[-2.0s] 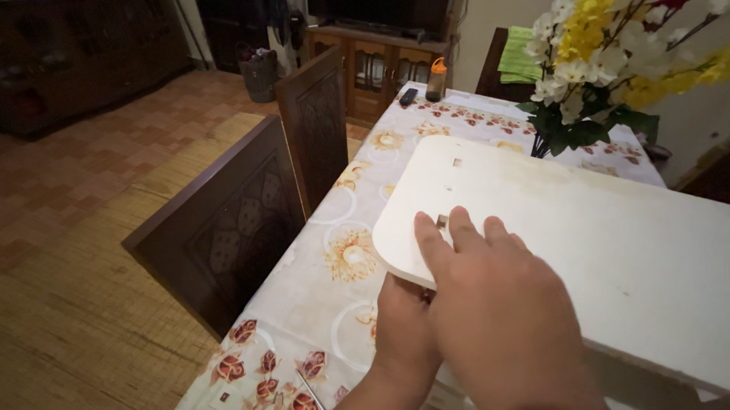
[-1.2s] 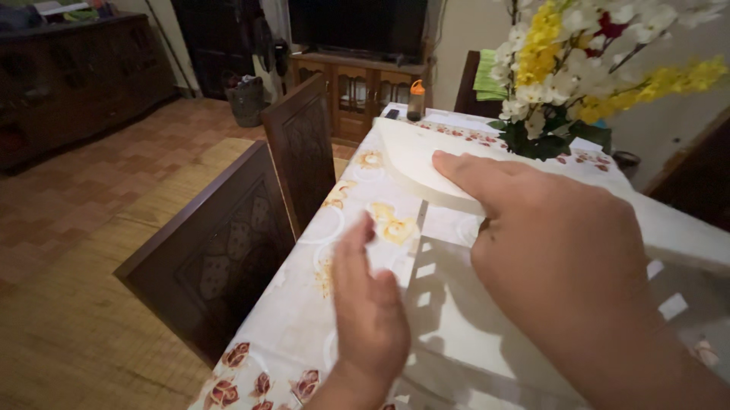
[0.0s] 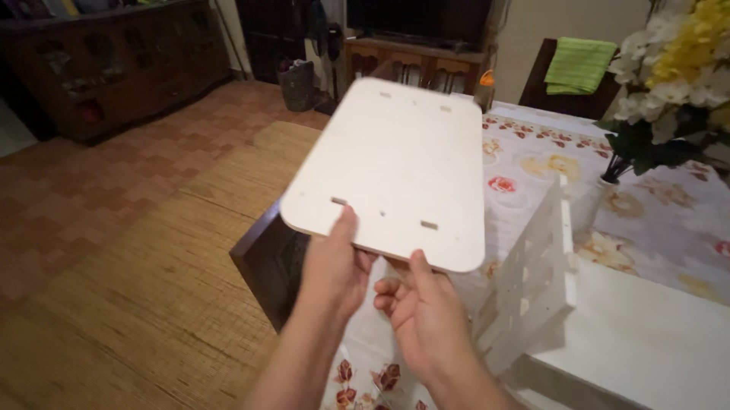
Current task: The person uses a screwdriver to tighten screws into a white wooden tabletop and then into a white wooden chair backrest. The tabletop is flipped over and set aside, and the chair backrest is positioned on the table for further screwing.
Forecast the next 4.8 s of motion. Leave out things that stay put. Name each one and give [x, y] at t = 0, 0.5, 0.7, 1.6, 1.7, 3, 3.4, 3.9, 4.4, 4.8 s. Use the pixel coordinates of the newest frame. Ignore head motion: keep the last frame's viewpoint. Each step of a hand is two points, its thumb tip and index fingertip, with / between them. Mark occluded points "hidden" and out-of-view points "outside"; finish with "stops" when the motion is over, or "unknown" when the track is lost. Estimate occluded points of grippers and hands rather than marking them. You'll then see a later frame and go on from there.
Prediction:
white rounded tabletop panel: [394, 171] [418, 208] [419, 211] [407, 200] [410, 203] [509, 246] stops
white slatted shelf frame: [627, 325] [627, 325] [627, 325] [627, 325] [627, 325] [627, 325] [627, 325] [581, 303] [520, 280] [589, 291]
left hand: [346, 209]/[358, 198] [390, 249]/[395, 242] [395, 261]/[398, 250] [404, 272]/[408, 264] [406, 275]/[410, 269] [536, 172]/[533, 151] outside/[700, 260] outside outside/[720, 273] [694, 226]/[706, 244]
right hand: [420, 260]/[401, 256] [438, 274]/[435, 267] [440, 282]/[436, 278] [444, 289]/[441, 280] [446, 294]/[443, 288] [557, 407]/[567, 398] [620, 393]/[614, 384] [650, 377]/[617, 364] [649, 363]/[610, 353] outside/[728, 364]

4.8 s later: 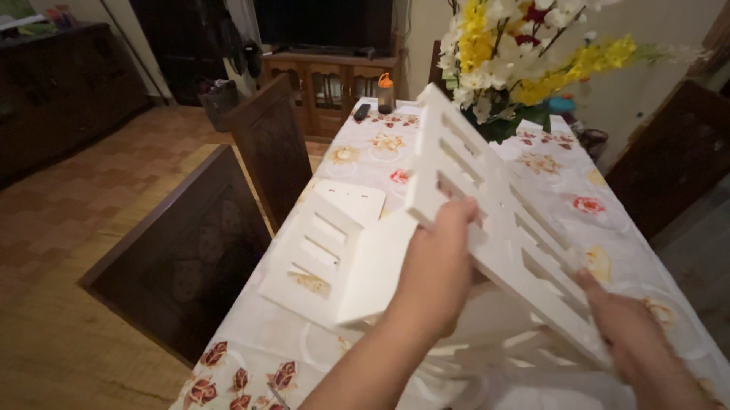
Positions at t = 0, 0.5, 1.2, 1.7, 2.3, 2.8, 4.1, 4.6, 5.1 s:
white slatted shelf frame: [456, 268] [485, 284] [475, 298] [457, 294] [445, 309] [472, 310] [467, 305] [465, 303] [463, 299]
red-handled screwdriver: hidden hidden hidden hidden [248, 342] [361, 238] [421, 194] [422, 196] [432, 198]
left hand: [460, 206]/[484, 217] [384, 261]/[404, 230] [371, 294]/[383, 275] outside [246, 357]/[250, 344] [375, 252]/[378, 207] [426, 248]/[428, 238] [423, 251]/[425, 241] [432, 261]/[429, 251]
right hand: [584, 273]/[577, 307] [600, 277]/[623, 317] [578, 281]/[616, 319] [498, 268]/[546, 236] [433, 275]/[444, 241] [378, 257]/[394, 203] [428, 176]/[427, 138] [428, 176]/[426, 145] [452, 144]/[449, 177]

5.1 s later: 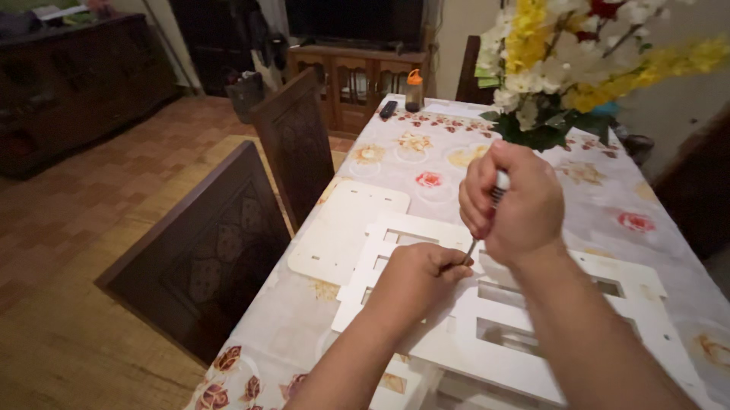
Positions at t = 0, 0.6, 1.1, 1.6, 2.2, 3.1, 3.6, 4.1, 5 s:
white slatted shelf frame: [502, 319] [492, 319] [492, 321] [491, 321] [491, 321] [492, 329] stops
red-handled screwdriver: [488, 213] [473, 212] [472, 217] [471, 219] [472, 221] [468, 225] [473, 230] [465, 220] [472, 224]
left hand: [469, 275]/[465, 264] [459, 269]/[454, 258] [459, 272]/[455, 265] [462, 273]/[457, 263] [460, 273]/[455, 263] [458, 278]/[452, 269] [458, 277]/[452, 268] [454, 279]/[447, 274] [456, 280]/[450, 275]
right hand: [505, 148]/[498, 186] [473, 159]/[536, 186] [500, 197]/[453, 209] [465, 181]/[503, 183] [467, 179]/[470, 176] [440, 171]/[475, 145] [481, 205]/[466, 199] [459, 188]/[478, 171] [468, 190]/[478, 179]

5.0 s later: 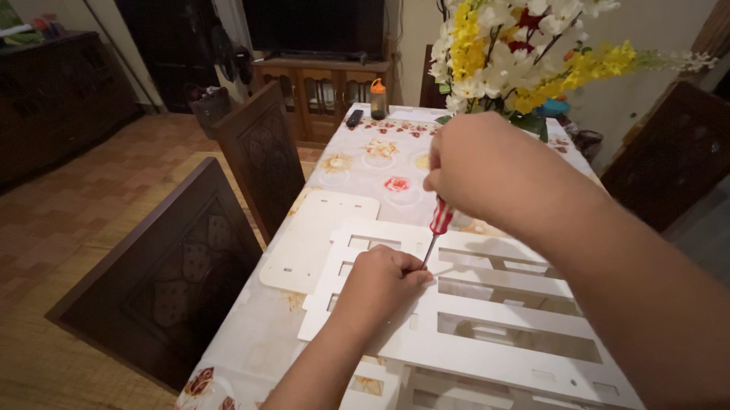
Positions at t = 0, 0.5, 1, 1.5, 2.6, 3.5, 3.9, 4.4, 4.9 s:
right hand: [433, 187]/[443, 176] [391, 162]/[422, 129] [445, 195]/[402, 199] [419, 182]/[474, 189] [473, 210]/[437, 197] [448, 203]/[402, 193] [442, 186]/[488, 193] [411, 188]/[401, 165] [460, 194]/[442, 177]

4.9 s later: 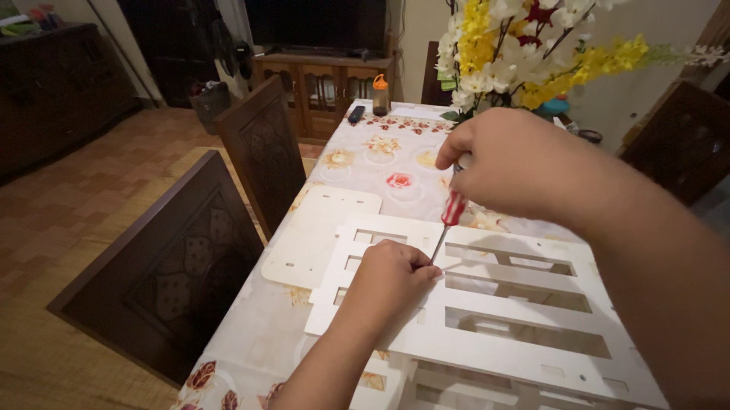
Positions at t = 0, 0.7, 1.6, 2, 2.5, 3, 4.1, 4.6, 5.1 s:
red-handled screwdriver: [452, 211] [449, 213] [445, 206] [441, 222] [447, 213] [436, 244] [445, 216] [434, 234] [436, 223]
right hand: [466, 188]/[447, 171] [432, 175]/[456, 154] [442, 170]/[464, 162] [445, 192]/[423, 182] [440, 170]/[464, 166] [447, 184]/[414, 160] [434, 176]/[472, 181] [418, 178]/[404, 163] [424, 165]/[403, 151]

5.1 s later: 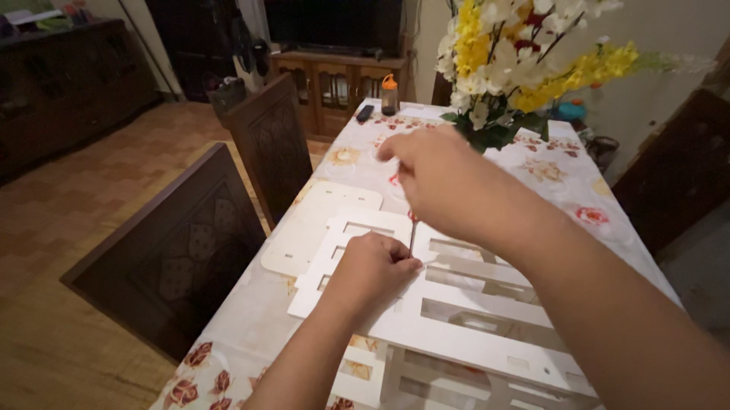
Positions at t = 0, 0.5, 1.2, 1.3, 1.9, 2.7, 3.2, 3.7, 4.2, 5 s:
red-handled screwdriver: [413, 221] [421, 215] [417, 228] [417, 233] [421, 234] [427, 219] [436, 211] [422, 221] [429, 217] [424, 221]
right hand: [399, 166]/[382, 152] [384, 157]/[419, 146] [424, 195]/[380, 177] [407, 191]/[378, 149] [425, 197]/[394, 199] [436, 187]/[405, 179] [431, 170]/[457, 167] [415, 197]/[398, 162] [432, 190]/[418, 156] [420, 181]/[427, 153]

